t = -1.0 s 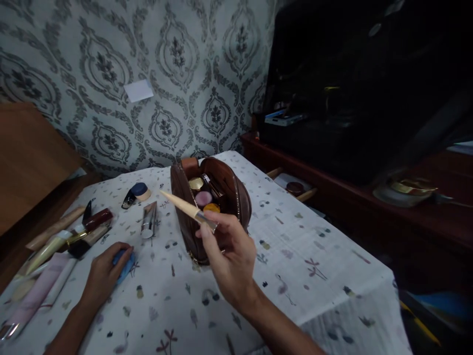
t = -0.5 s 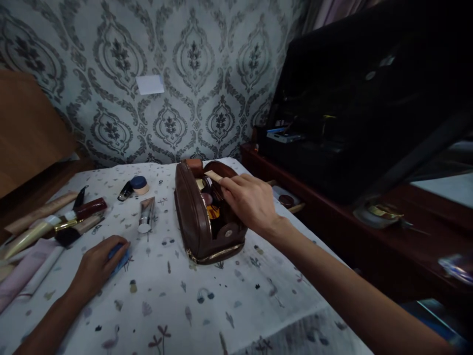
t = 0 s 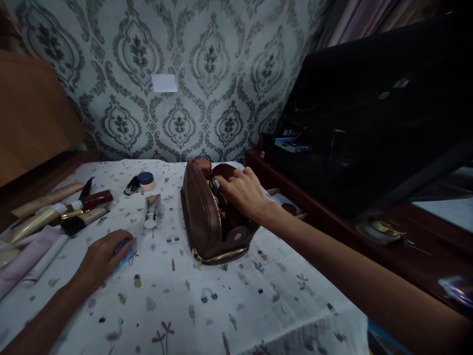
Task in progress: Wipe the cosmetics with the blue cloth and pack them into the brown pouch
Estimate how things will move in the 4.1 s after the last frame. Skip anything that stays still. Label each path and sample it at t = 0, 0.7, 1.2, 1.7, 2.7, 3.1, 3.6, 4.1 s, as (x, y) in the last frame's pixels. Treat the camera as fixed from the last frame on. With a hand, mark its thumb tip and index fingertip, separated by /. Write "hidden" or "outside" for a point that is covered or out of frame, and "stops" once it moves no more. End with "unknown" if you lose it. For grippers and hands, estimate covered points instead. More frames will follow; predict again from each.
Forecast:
blue cloth: (124, 252) (125, 251) (124, 251) (125, 251) (127, 249) (127, 246) (126, 245) (87, 218)
left hand: (133, 242)/(131, 242) (134, 241)/(132, 242) (134, 240)/(131, 242) (136, 240)/(132, 241) (137, 237)/(133, 242) (135, 237)/(134, 242) (130, 235)/(131, 238) (106, 202)/(97, 199)
right hand: (225, 187)/(222, 184) (229, 189)/(226, 189) (251, 352)/(285, 349) unknown

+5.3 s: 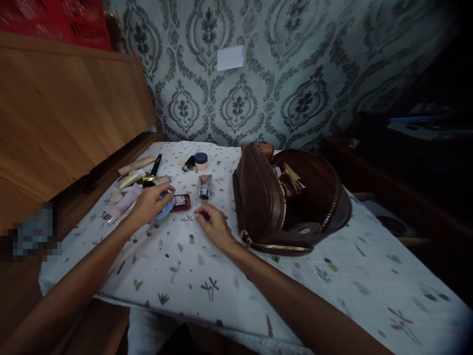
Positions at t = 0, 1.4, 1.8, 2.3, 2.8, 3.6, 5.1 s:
blue cloth: (165, 205) hidden (165, 224) (155, 225) (172, 212) (195, 217) (181, 224)
dark red bottle with white cap: (180, 202) (196, 231) (180, 231) (177, 232) (188, 229) (200, 226) (201, 219)
left hand: (173, 192)/(175, 191) (188, 222)/(194, 210) (168, 222)/(171, 211) (163, 210)/(163, 211) (180, 195)/(180, 195) (198, 206)/(202, 206) (191, 219)/(193, 218)
right hand: (198, 215)/(194, 217) (189, 238)/(185, 234) (183, 240)/(176, 225) (177, 250)/(173, 223) (175, 261)/(187, 201) (203, 216)/(206, 199) (208, 210)/(205, 204)

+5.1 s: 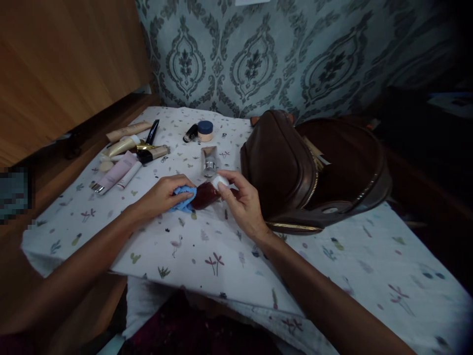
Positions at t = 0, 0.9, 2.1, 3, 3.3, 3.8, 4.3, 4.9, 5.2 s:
blue cloth: (183, 198) (184, 206) (192, 192) (194, 190) (189, 193) (190, 192) (185, 199) (246, 169) (302, 152)
dark red bottle with white cap: (207, 193) (204, 194) (206, 186) (207, 186) (204, 185) (204, 183) (214, 190) (371, 147) (469, 114)
left hand: (195, 192)/(196, 192) (189, 202)/(188, 201) (195, 187)/(196, 185) (196, 186)/(198, 185) (190, 188)/(195, 186) (191, 194)/(194, 182) (201, 197)/(203, 183) (276, 157)/(269, 142) (349, 136)/(332, 122)
right hand: (219, 183)/(214, 175) (214, 189)/(206, 176) (209, 175)/(206, 167) (202, 170)/(201, 168) (197, 166)/(206, 169) (200, 169)/(206, 172) (214, 170)/(224, 181) (407, 118)/(381, 116) unknown

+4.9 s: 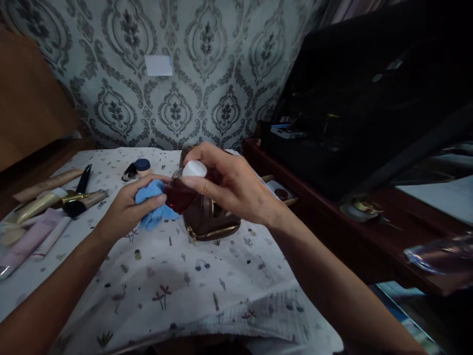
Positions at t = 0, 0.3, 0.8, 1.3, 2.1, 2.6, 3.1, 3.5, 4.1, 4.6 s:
blue cloth: (154, 205) (186, 186) (203, 199) (199, 207) stops
dark red bottle with white cap: (183, 190) (216, 168) (229, 172) (233, 184) (231, 186) (229, 187) hidden hidden hidden hidden
left hand: (168, 194)/(171, 181) (200, 175)/(200, 164) (195, 196)/(212, 181) (200, 222)/(218, 214) stops
right hand: (182, 180)/(188, 173) (215, 156)/(219, 151) (230, 157)/(240, 160) (226, 182)/(233, 179) (226, 187)/(229, 183) (231, 193)/(226, 183) (233, 186)/(225, 184) (230, 187)/(223, 186) (232, 189)/(224, 184) (231, 184)/(223, 181)

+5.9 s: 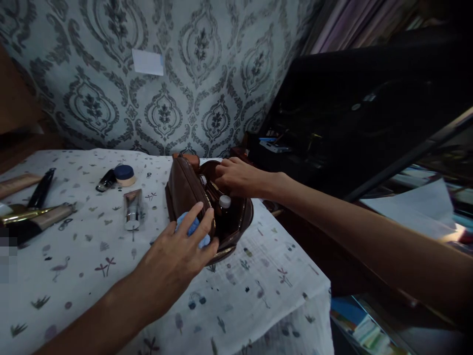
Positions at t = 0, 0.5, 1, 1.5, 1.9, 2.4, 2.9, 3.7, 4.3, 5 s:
slim beige cosmetic tube: hidden hidden hidden (208, 183) (214, 183) (218, 179) (218, 181) hidden hidden hidden
left hand: (189, 258)/(215, 239) (191, 250)/(215, 238) (192, 249)/(214, 238) (193, 245)/(215, 238) (192, 242)/(216, 237) (192, 241)/(217, 238) (191, 243)/(218, 238) (188, 244)/(219, 239) (184, 242)/(218, 237) (189, 243)/(216, 237)
right hand: (226, 189)/(220, 189) (221, 189)/(218, 194) (220, 184)/(218, 185) (217, 189)/(214, 189) (225, 191)/(219, 190) (226, 185)/(225, 183) (228, 189)/(226, 190) (218, 181)/(210, 181) (215, 177)/(213, 176) (219, 175)/(215, 172)

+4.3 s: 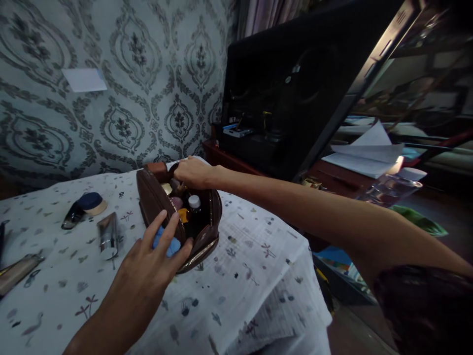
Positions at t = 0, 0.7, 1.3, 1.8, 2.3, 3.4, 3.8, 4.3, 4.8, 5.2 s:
blue cloth: (166, 242) (168, 241) (166, 240) (165, 240) (155, 244) (10, 280) (10, 288) (13, 297) (10, 323) (3, 328)
beige foundation tube with black cap: (18, 273) (18, 273) (18, 273) (18, 273) (18, 273) (18, 273) (26, 271) (23, 273) (32, 284) (55, 292)
left hand: (157, 255)/(189, 239) (162, 254)/(189, 239) (163, 266)/(195, 240) (174, 268)/(193, 240) (149, 262)/(185, 239) outside (0, 287)/(15, 272) outside/(5, 274) outside/(12, 281) (12, 297)/(38, 285)
right hand: (181, 180)/(180, 180) (179, 178)/(176, 176) (206, 235)/(210, 233) (209, 245)/(209, 235) (206, 247)/(194, 234) (89, 308)/(78, 320) (103, 287)/(91, 288) (101, 291)/(93, 297) (101, 291)/(92, 298) (102, 290)/(90, 294)

